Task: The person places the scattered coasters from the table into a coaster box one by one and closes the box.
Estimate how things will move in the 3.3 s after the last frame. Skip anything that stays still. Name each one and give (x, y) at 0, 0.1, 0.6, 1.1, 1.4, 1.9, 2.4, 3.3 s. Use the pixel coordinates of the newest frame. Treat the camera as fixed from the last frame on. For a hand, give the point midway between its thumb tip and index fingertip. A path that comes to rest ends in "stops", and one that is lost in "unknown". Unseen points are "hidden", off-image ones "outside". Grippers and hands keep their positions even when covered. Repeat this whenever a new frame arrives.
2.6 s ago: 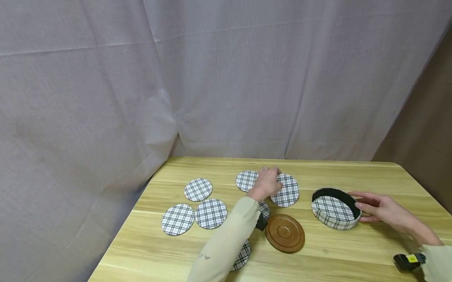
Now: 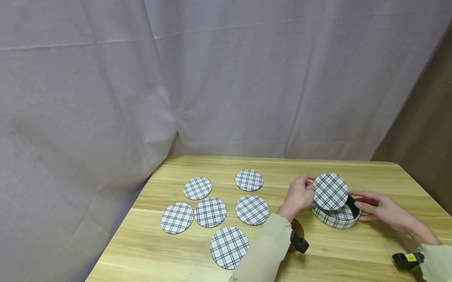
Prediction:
white plaid coaster: (330, 191) (330, 193) (333, 196) (332, 200) (334, 202) (333, 208) stops
left hand: (322, 181) (323, 183) (325, 185) (326, 187) (327, 191) (326, 192) (325, 184) (305, 177)

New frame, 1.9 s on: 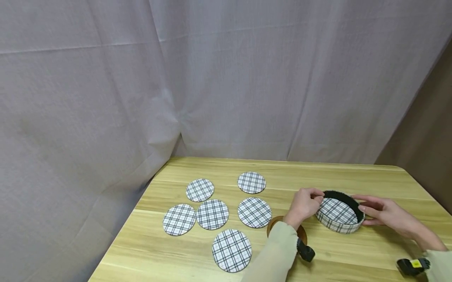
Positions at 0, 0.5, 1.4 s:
left hand: (330, 195) (328, 187) (308, 180)

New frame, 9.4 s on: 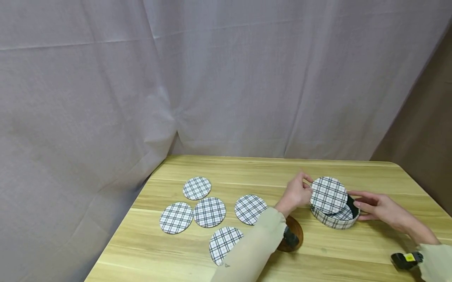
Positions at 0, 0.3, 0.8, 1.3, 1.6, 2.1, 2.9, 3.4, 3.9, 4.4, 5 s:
white plaid coaster: (328, 195) (331, 198) (336, 202) (333, 206) stops
left hand: (318, 186) (322, 189) (326, 193) (322, 189) (319, 189) (310, 191) (291, 194) (277, 197) (265, 198) (259, 200) (259, 201)

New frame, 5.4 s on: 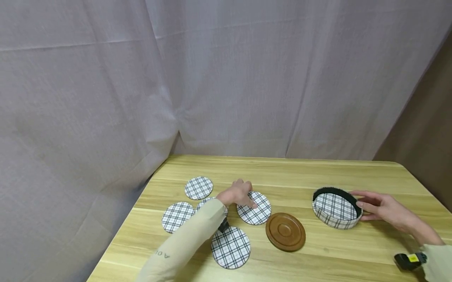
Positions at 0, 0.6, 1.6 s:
white plaid coaster: (254, 208) (255, 205) (269, 194)
left hand: (262, 199) (262, 190) (268, 182)

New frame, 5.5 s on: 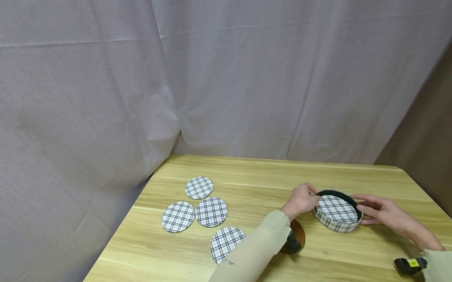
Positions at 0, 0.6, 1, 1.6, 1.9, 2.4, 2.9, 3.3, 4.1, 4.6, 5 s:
left hand: (326, 196) (320, 192) (320, 197) (321, 202) (316, 208) (292, 223) (271, 235) (259, 239) (246, 241) (242, 237) (247, 235)

